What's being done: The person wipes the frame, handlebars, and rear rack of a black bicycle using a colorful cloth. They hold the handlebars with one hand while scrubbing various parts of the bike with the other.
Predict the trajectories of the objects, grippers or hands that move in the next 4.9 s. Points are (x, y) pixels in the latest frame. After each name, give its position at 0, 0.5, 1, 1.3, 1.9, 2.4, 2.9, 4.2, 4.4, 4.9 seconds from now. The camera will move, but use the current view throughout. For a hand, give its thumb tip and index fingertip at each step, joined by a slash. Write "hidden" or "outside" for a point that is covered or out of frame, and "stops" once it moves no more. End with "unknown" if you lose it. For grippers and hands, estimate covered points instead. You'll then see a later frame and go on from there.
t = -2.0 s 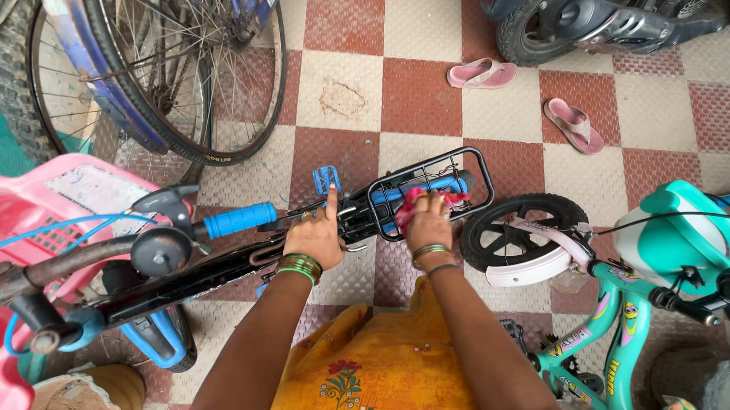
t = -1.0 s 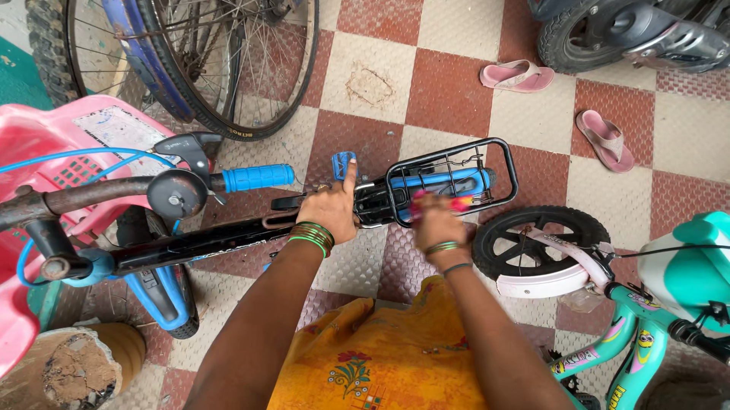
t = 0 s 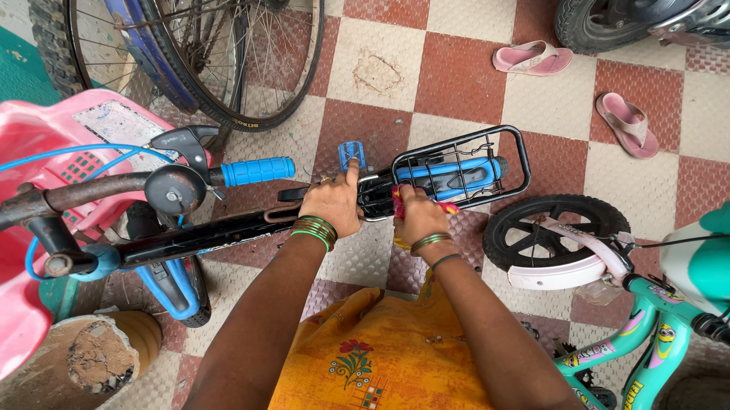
pink and yellow cloth: (403, 207) (528, 187) (429, 175) (472, 177) (465, 180) (443, 173) (439, 169) (403, 189) (397, 199) (483, 152)
right hand: (399, 220)/(404, 194) (526, 194)/(563, 184) (436, 190)/(432, 175) (476, 187)/(487, 173) (466, 190)/(478, 172) (441, 192)/(440, 172) (443, 185)/(452, 162) (392, 211)/(385, 203) (408, 211)/(401, 195) (492, 164)/(500, 147)

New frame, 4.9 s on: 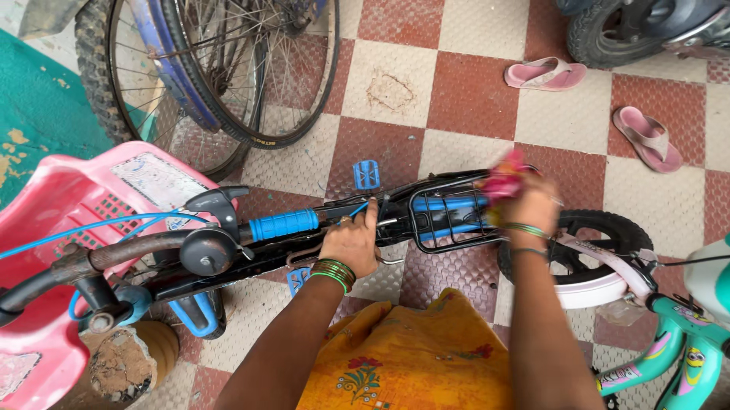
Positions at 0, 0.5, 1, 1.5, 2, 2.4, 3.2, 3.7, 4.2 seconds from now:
pink and yellow cloth: (503, 182) (418, 195) (486, 226) (457, 209) (524, 204) (437, 209) (481, 179) (453, 173) (533, 202)
right hand: (512, 194)/(520, 178) (416, 217)/(407, 202) (511, 244)/(511, 228) (448, 238)/(447, 226) (528, 217)/(550, 208) (434, 231)/(426, 212) (488, 198)/(497, 169) (460, 184)/(454, 176) (528, 221)/(534, 204)

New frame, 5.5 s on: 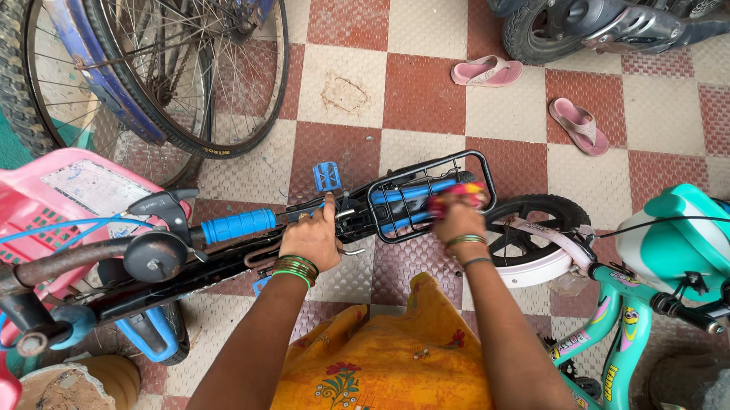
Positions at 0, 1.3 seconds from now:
pink and yellow cloth: (455, 198) (415, 212)
right hand: (441, 223)/(443, 202) (399, 229)/(398, 226)

